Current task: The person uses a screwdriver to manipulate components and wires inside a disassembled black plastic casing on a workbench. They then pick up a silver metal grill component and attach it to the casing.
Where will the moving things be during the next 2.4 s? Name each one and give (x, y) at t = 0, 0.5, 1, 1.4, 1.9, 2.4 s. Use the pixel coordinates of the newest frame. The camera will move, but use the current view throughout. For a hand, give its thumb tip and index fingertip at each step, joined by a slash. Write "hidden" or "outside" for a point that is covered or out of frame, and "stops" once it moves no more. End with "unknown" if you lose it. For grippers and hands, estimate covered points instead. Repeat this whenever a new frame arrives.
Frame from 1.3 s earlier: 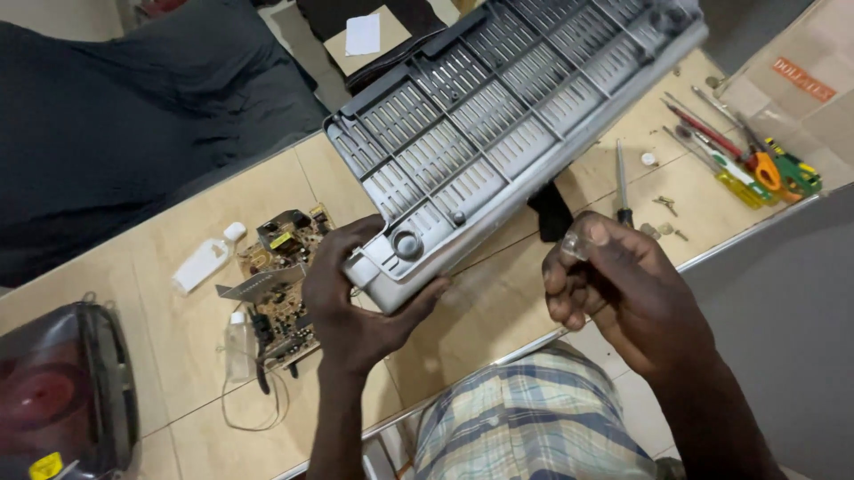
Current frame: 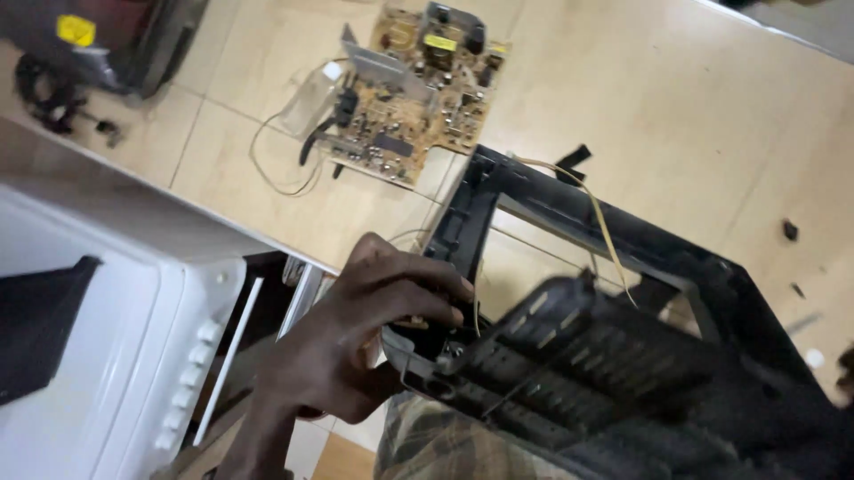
black and silver plastic TV casing: (614, 340) (585, 320) (600, 298) (599, 278) (594, 274) (580, 263)
small circuit board with wires: (411, 321) (395, 316) (379, 137) outside (345, 50) (345, 50)
left hand: (394, 348)/(457, 318) (402, 355)/(413, 276) (420, 161)/(453, 143) (332, 11)/outside (371, 250)/(368, 257) (384, 284)/(447, 290)

